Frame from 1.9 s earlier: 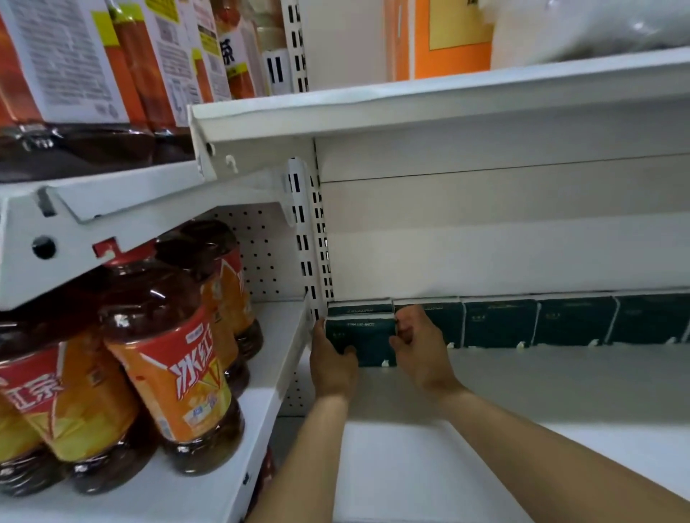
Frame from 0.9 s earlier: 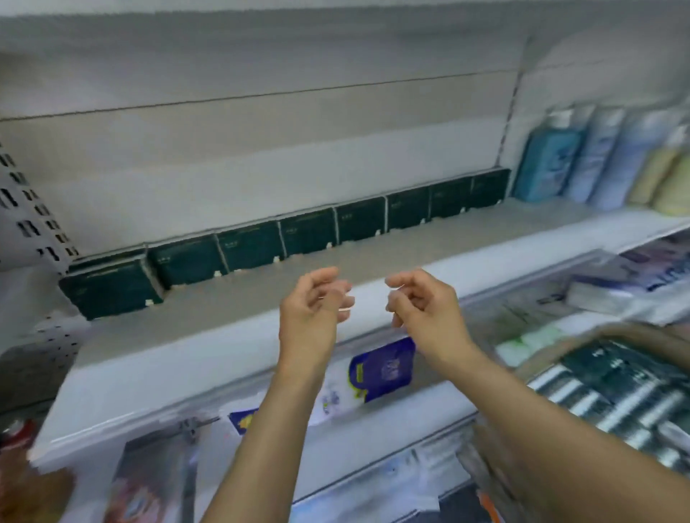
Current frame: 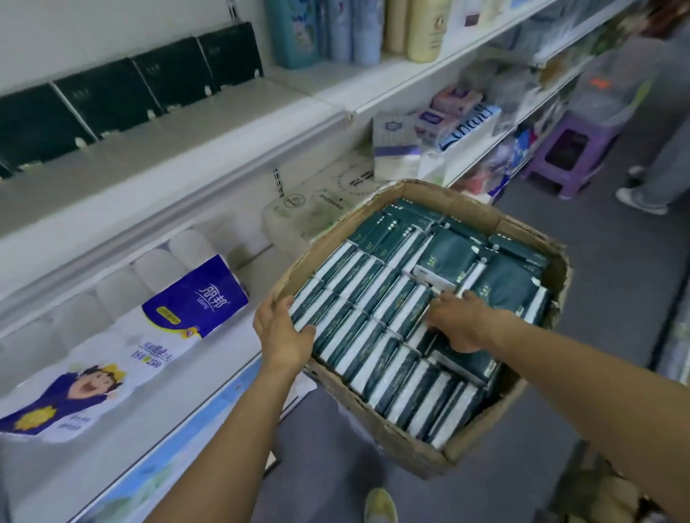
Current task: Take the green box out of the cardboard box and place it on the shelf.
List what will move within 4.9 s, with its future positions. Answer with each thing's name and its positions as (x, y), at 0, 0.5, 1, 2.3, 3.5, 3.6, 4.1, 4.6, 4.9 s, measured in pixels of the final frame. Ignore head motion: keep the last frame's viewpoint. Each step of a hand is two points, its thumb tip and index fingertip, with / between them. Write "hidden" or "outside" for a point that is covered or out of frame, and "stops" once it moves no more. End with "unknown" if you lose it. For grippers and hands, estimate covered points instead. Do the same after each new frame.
dark green tissue pack: (469, 356) (495, 365) (233, 302) outside hidden hidden hidden hidden hidden
left hand: (309, 324)/(289, 296) (307, 322)/(292, 305) (181, 319)/(183, 305) outside (267, 336)/(277, 320) (299, 343)/(308, 329) (398, 275)/(398, 266) (332, 249)/(327, 228) (335, 251)/(331, 228)
right hand: (455, 326)/(433, 321) (493, 347)/(471, 328) (264, 269)/(272, 268) outside (303, 316)/(288, 321) (344, 328)/(333, 331) (467, 281)/(461, 276) (436, 265)/(462, 235) (434, 253)/(464, 253)

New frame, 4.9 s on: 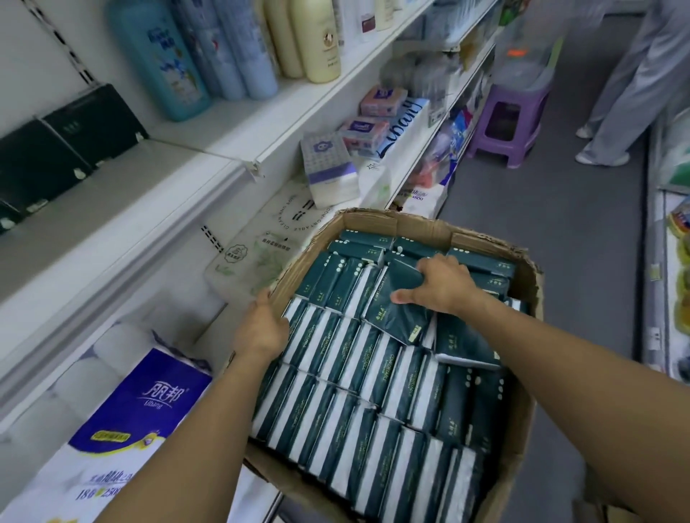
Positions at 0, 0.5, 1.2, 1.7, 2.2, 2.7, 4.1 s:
dark green tissue pack: (399, 302) (329, 293) outside outside outside outside outside
left hand: (281, 317)/(270, 290) (246, 321)/(230, 294) outside outside outside outside (261, 456)/(237, 420)
right hand: (389, 294)/(422, 285) (354, 290)/(353, 288) outside outside outside outside (314, 412)/(297, 408)

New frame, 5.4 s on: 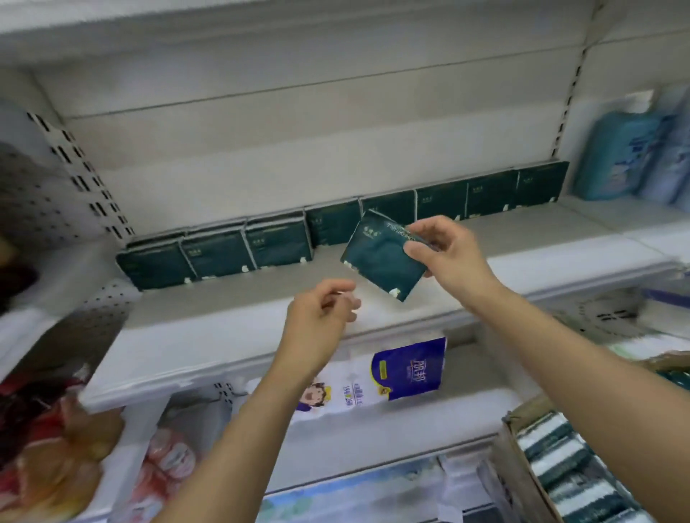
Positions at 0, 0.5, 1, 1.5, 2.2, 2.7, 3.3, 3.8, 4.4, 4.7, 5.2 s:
dark green tissue pack: (386, 254) (338, 237) (331, 231) stops
dark green tissue pack: hidden hidden hidden hidden (553, 462) (558, 466) (579, 385) (459, 244) (392, 223) (387, 221) (396, 218)
left hand: (344, 298)/(357, 288) (272, 240)/(269, 214) (273, 238)/(275, 213) (429, 294)/(434, 262) (547, 491)/(528, 444) (550, 490)/(531, 443) (539, 450)/(511, 414) (396, 268)/(399, 251) (333, 230)/(328, 205) (332, 229)/(326, 206) (456, 280)/(456, 250)
right hand: (407, 243)/(409, 231) (360, 235)/(352, 216) (345, 238)/(341, 204) (465, 280)/(454, 274) (597, 463)/(560, 437) (580, 458)/(569, 443) (607, 366)/(598, 353) (483, 241)/(480, 224) (414, 221)/(406, 203) (406, 216)/(399, 198) (482, 270)/(471, 265)

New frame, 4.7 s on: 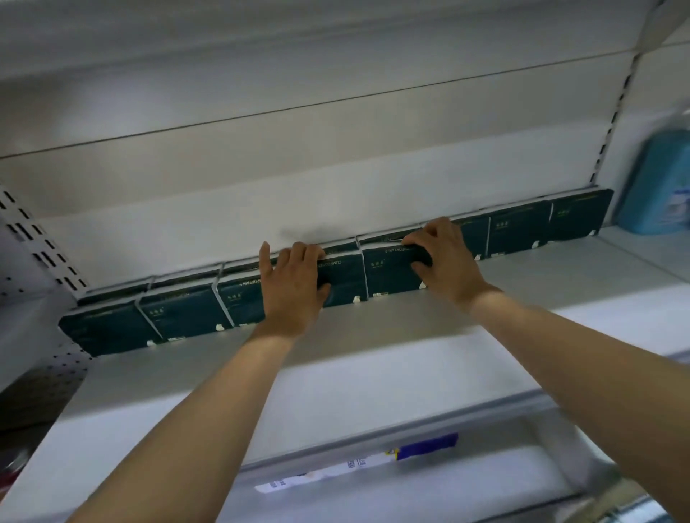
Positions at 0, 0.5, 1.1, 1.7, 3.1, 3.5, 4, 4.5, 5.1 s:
dark green tissue pack: hidden hidden outside outside (465, 253) stops
left hand: (327, 280)/(320, 252) (492, 378)/(491, 336) outside outside (400, 263)/(402, 232) (406, 260)/(402, 226) (627, 395)/(627, 360) outside outside
right hand: (417, 263)/(408, 240) (524, 351)/(508, 343) outside outside (486, 243)/(474, 224) (490, 250)/(483, 212) (652, 368)/(628, 354) outside outside

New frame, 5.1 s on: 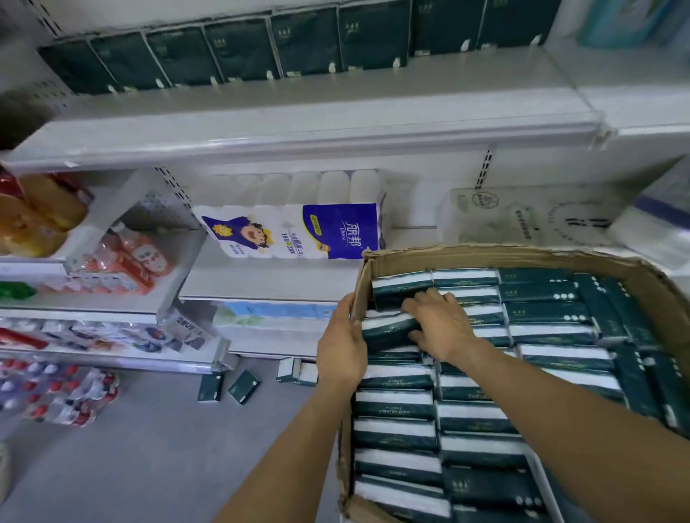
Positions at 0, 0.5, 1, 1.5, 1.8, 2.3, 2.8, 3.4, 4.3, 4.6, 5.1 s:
dark green tissue pack: (389, 330) (415, 263) (487, 22) (457, 27) (443, 26) stops
dark green tissue pack: hidden hidden hidden hidden hidden hidden hidden (401, 356) (452, 280) (507, 144) (554, 30)
left hand: (353, 319)/(355, 294) (358, 290)/(351, 275) (387, 66)/(397, 41) (370, 29)/outside (371, 27)/outside (409, 27)/outside (419, 249)/(422, 228) (358, 363)/(363, 329) (362, 304)/(368, 289) (405, 185)/(419, 163) (447, 39)/(460, 17)
right hand: (407, 330)/(400, 304) (433, 264)/(434, 243) (505, 33)/outside (478, 26)/(478, 2) (466, 18)/outside (478, 26)/(474, 13) (495, 245)/(491, 241) (432, 378)/(412, 352) (484, 258)/(474, 240) (561, 115)/(549, 95) (593, 17)/outside

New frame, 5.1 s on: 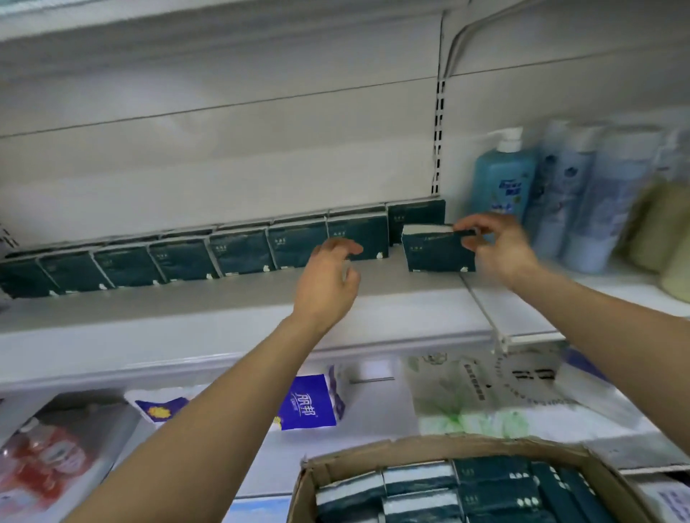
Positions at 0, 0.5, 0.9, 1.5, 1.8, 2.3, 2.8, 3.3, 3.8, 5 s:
dark green tissue pack: (438, 249) (422, 231) (416, 229) (418, 231) (418, 231) (418, 231) (418, 231) (418, 231) hidden hidden
dark green tissue pack: outside outside outside outside outside outside outside (168, 482) (105, 343) (67, 289)
left hand: (349, 266)/(359, 248) (358, 248)/(365, 229) (359, 250)/(366, 229) (393, 444)/(394, 404) outside outside outside outside outside outside
right hand: (464, 242)/(454, 228) (448, 219)/(435, 210) (437, 228)/(433, 200) (460, 426)/(441, 417) outside outside outside outside/(68, 518) (32, 365)/(34, 336) (27, 289)/(17, 269)

